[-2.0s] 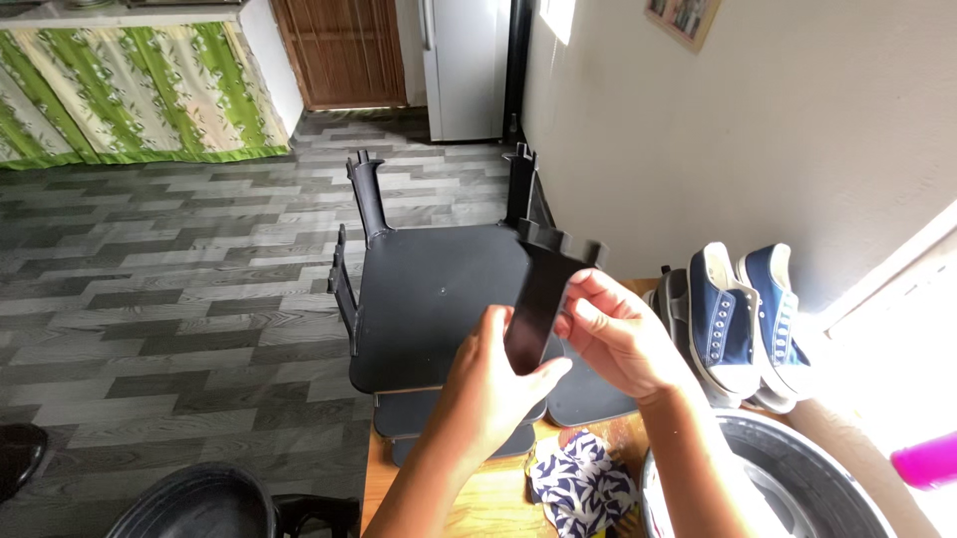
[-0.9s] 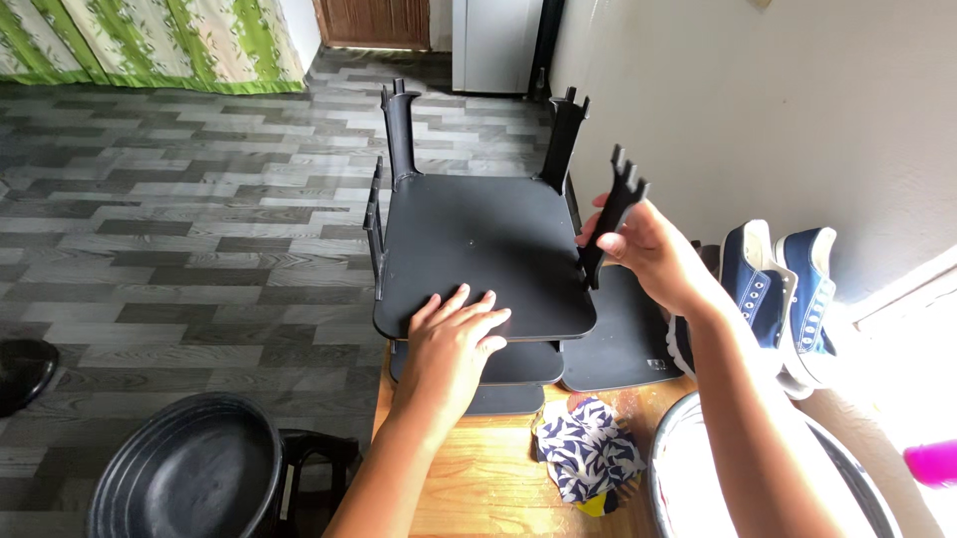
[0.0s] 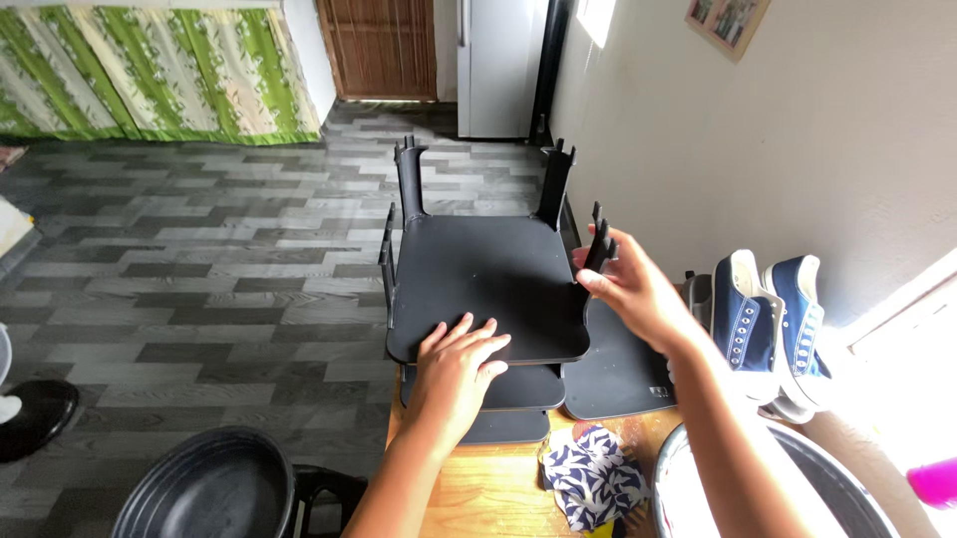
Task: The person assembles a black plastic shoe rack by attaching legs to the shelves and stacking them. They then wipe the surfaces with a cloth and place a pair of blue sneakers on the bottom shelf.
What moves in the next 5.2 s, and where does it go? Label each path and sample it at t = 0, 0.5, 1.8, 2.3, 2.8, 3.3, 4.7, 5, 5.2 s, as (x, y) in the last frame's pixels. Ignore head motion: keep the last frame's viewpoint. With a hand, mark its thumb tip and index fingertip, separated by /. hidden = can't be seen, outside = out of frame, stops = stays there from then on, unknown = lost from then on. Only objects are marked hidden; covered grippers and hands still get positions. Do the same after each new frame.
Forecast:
black plastic shoe rack: (483, 302) (491, 304) (481, 307) (481, 307) (469, 299) (459, 301) (465, 302) (472, 309) (477, 310)
navy and white patterned cloth: (592, 477) (592, 477) (568, 497) (487, 326) (510, 298) (461, 229) (496, 321) (547, 348) (573, 403)
left hand: (502, 363)/(504, 337) (414, 257)/(402, 249) (408, 284)/(394, 256) (400, 289)/(402, 274) (399, 299)/(398, 278) (402, 299)/(398, 281) (402, 285)/(397, 282) (404, 299)/(397, 284) (404, 301)/(400, 286)
right hand: (584, 276)/(593, 231) (576, 255)/(563, 266) (581, 534)/(573, 515) (459, 348)/(449, 327) (480, 317)/(469, 288) (436, 246)/(438, 226) (469, 367)/(463, 332) (539, 384)/(507, 352) (580, 438)/(573, 410)

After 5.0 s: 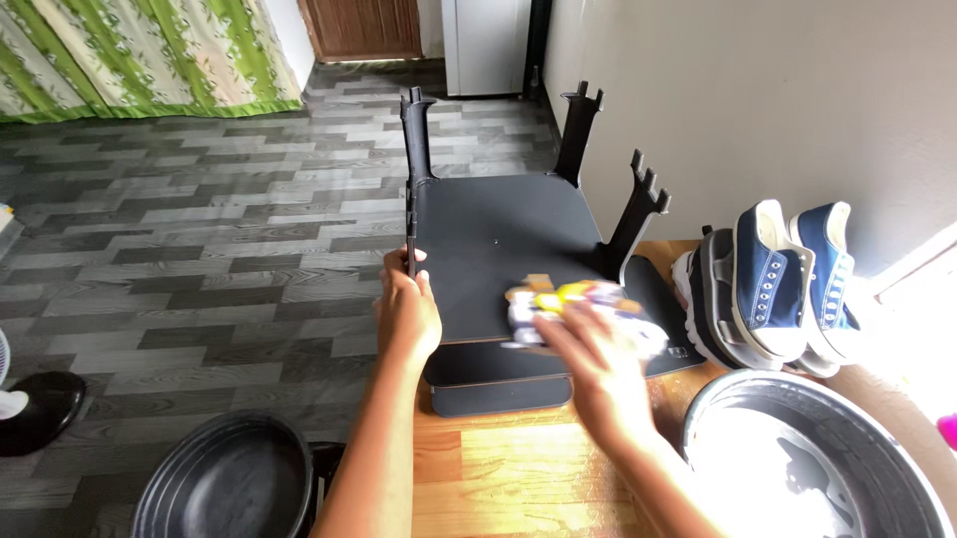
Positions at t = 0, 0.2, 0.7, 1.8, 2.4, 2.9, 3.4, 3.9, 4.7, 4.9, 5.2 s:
black plastic shoe rack: (508, 276) (514, 278) (514, 281) (528, 280) (532, 274) (453, 315) stops
navy and white patterned cloth: (583, 314) (608, 369) (612, 463) (612, 463) (612, 463) (612, 463) (612, 463) (628, 447) (620, 399) (711, 351) (589, 465)
black shelf panel with sticker: (661, 311) (661, 311) (661, 311) (661, 311) (659, 322) (710, 241) hidden (784, 166) outside outside outside
left hand: (423, 270)/(413, 255) (423, 272)/(417, 256) (427, 275)/(407, 247) (432, 298)/(403, 282) (454, 321)/(395, 297) (437, 322)/(391, 295) (735, 276)/(708, 239) (600, 241)/(573, 207) (633, 410)/(614, 373) (629, 494)/(613, 431) outside/(557, 509)
right hand: (577, 353)/(542, 320) (618, 405)/(610, 377) (665, 287)/(671, 283) (661, 292)/(664, 253) (603, 380)/(615, 349) (710, 292)/(722, 297) (798, 424)/(841, 375) (624, 460)/(623, 419) outside/(640, 483) (716, 428)/(740, 347) outside

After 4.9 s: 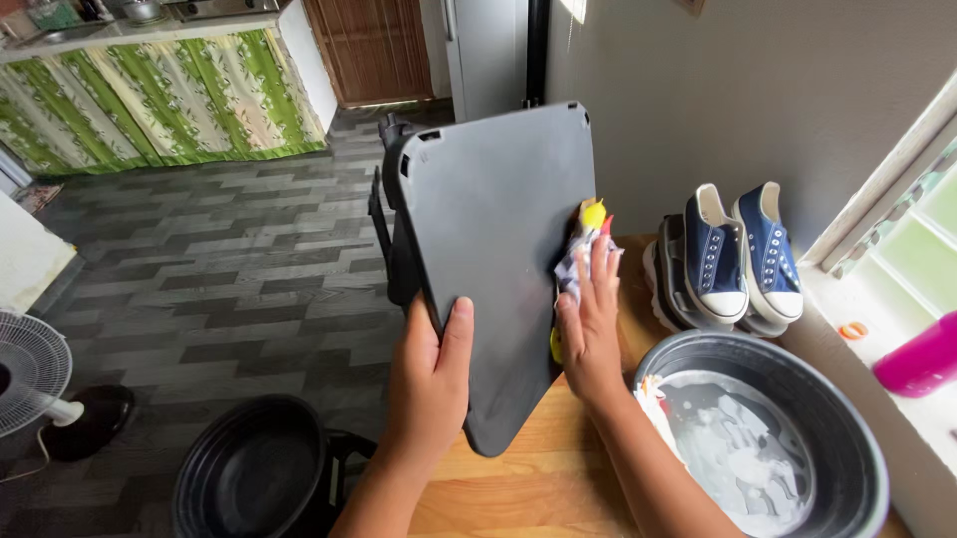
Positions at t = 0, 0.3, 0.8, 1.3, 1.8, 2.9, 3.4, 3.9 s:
navy and white patterned cloth: (583, 269) (499, 359) (478, 336) (481, 399) (522, 313) (481, 339) (570, 378) (648, 333)
black shelf panel with sticker: (496, 262) (494, 309) (526, 402) (526, 400) (544, 364) (501, 337) (415, 340) (467, 279)
left hand: (464, 306)/(468, 286) (422, 357)/(437, 338) (439, 413)/(458, 368) (382, 391)/(478, 372) (522, 452)/(507, 401) (407, 317)/(439, 341) (268, 321)/(303, 303) (283, 303)/(217, 264)
right hand: (558, 300)/(572, 246) (468, 449)/(461, 395) (434, 421)/(426, 347) (439, 492)/(427, 421) (479, 388)/(505, 304) (435, 463)/(451, 352) (543, 413)/(560, 369) (625, 318)/(638, 296)

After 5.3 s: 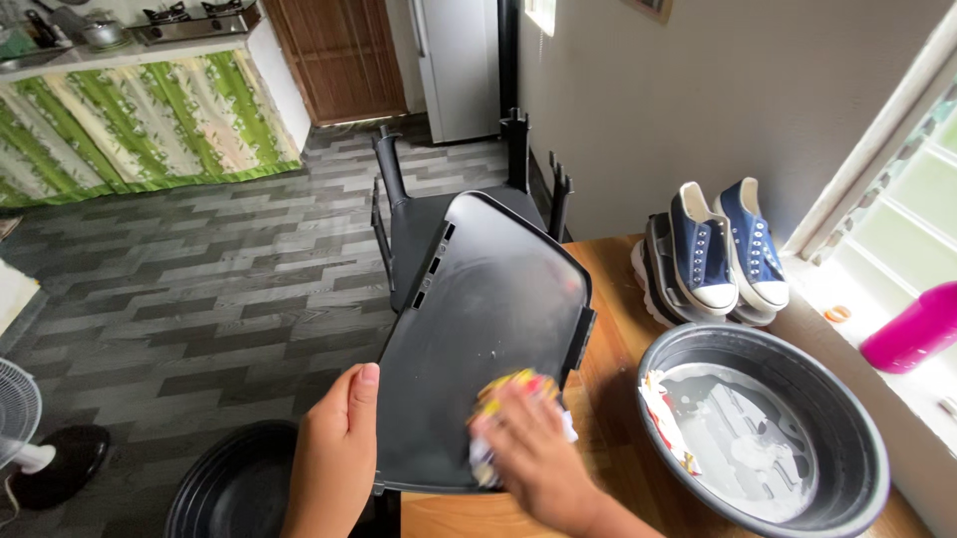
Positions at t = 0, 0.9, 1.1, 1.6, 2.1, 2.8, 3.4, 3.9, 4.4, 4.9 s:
black plastic shoe rack: (419, 239) (419, 239) (419, 239) (419, 239) (419, 239) (419, 239) (478, 269) (482, 291) (482, 291) (490, 313)
navy and white patterned cloth: (519, 418) (583, 419) stops
black shelf panel with sticker: (481, 351) (471, 253) (476, 249) (515, 286) (500, 403) (500, 259) (531, 120) (480, 148) (485, 155) (479, 156)
left hand: (369, 368)/(379, 378) (229, 335)/(307, 311) (216, 332)/(318, 300) (272, 331)/(376, 304) (339, 298)/(340, 291) (330, 270)/(361, 246) (415, 266)/(387, 252) (373, 234)/(360, 199) (376, 298)/(368, 272) (434, 373)/(415, 358)
right hand: (498, 450)/(479, 404) (606, 344)/(577, 341) (603, 327)/(572, 328) (610, 355)/(592, 330) (582, 338)/(583, 311) (602, 283)/(597, 243) (627, 98)/(612, 93) (568, 129)/(563, 90) (564, 131)/(556, 102) (565, 132)/(554, 104)

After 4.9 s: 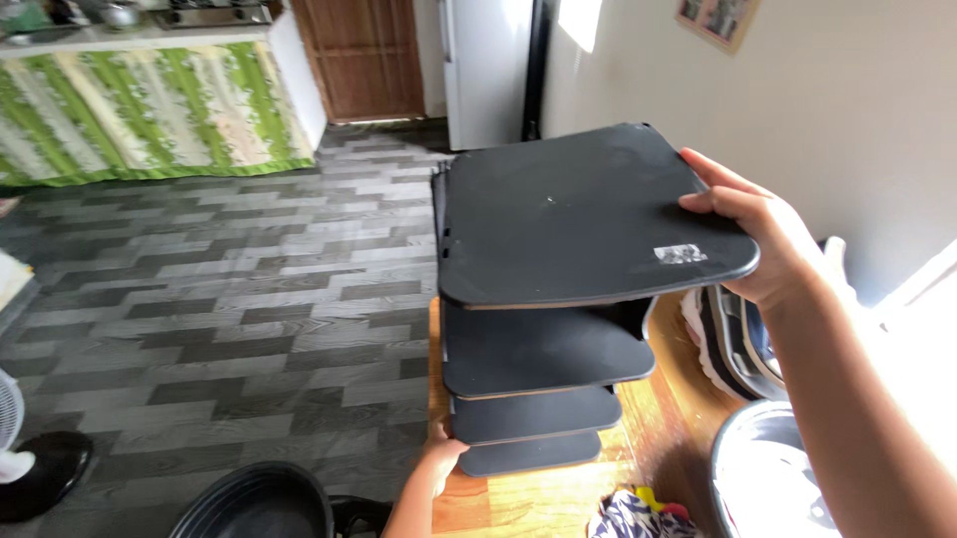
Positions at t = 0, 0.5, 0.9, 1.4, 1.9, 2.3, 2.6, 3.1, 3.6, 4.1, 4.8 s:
black plastic rack leg: (636, 314) (659, 320) (719, 335) (725, 354) (729, 351) (787, 339) (763, 345) (736, 354) (843, 333) stops
black plastic shoe rack: (538, 371) (529, 366) (523, 350) (512, 352) (522, 348) (544, 352) (548, 357) (543, 358) (603, 361) (635, 348) (622, 347)
black shelf panel with sticker: (576, 214) (595, 202) (691, 219) (695, 261) (709, 269) (709, 273) (704, 274) (723, 265) (729, 265) (723, 269) (764, 244)
left hand: (472, 438)/(448, 415) (442, 418)/(430, 399) (414, 418)/(409, 383) (376, 421)/(373, 381) (402, 400)/(403, 361) (474, 332)/(460, 303) (483, 287)/(442, 279) (464, 328)/(458, 307) (609, 292)/(597, 240) (779, 299)/(713, 167) (747, 290)/(687, 186)
right hand: (703, 200)/(684, 159) (734, 214)/(712, 166) (791, 263)/(767, 217) (772, 314)/(741, 276) (776, 324)/(743, 285) (771, 324)/(746, 288) (773, 329)/(746, 287) (795, 321)/(770, 278) (807, 314)/(780, 268) (803, 309)/(771, 265) (783, 303)/(754, 214)

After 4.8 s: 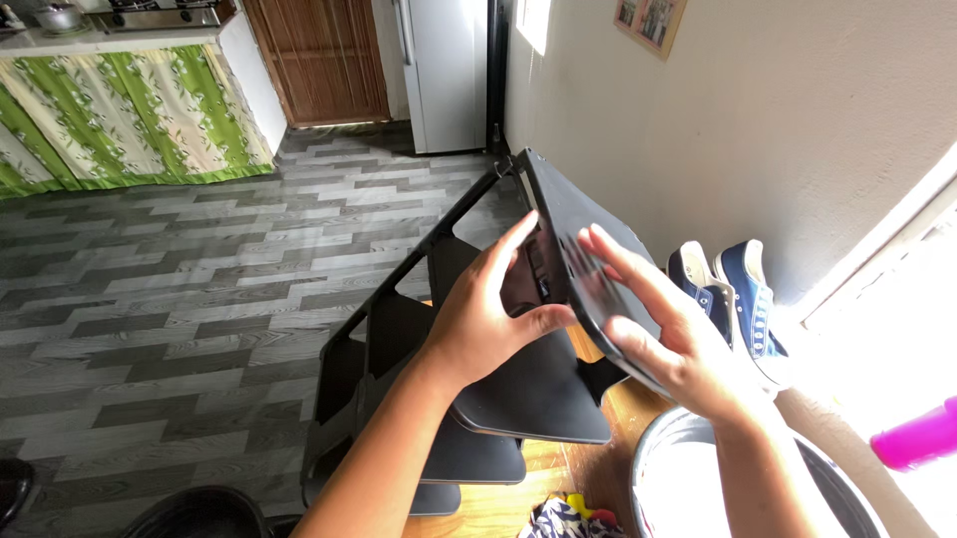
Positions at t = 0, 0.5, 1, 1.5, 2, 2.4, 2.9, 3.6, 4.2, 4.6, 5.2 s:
black plastic shoe rack: (464, 381) (456, 383) (489, 377) (492, 378) (477, 400) (448, 405) (497, 388) (503, 383) (493, 389) (495, 391) (505, 394)
black shelf panel with sticker: (598, 272) (598, 263) (633, 267) (628, 276) (592, 276) (586, 293) (591, 298) (612, 308) (599, 303) (605, 310) (628, 309)
left hand: (578, 320)/(535, 213) (574, 326)/(543, 223) (584, 327)/(562, 233) (538, 311)/(535, 221) (493, 314)/(472, 225) (497, 327)/(469, 223) (501, 189)/(494, 149) (502, 193)/(523, 162) (500, 183)/(517, 164) (500, 190)/(516, 163) (521, 190)/(542, 160)
right hand: (607, 333)/(596, 241) (592, 353)/(586, 263) (601, 350)/(609, 263) (582, 355)/(585, 276) (573, 342)/(535, 259) (495, 139)/(502, 151) (524, 142)/(527, 160) (553, 135)/(541, 153) (531, 133)/(535, 153) (532, 142)/(540, 155) (567, 144)/(567, 161)

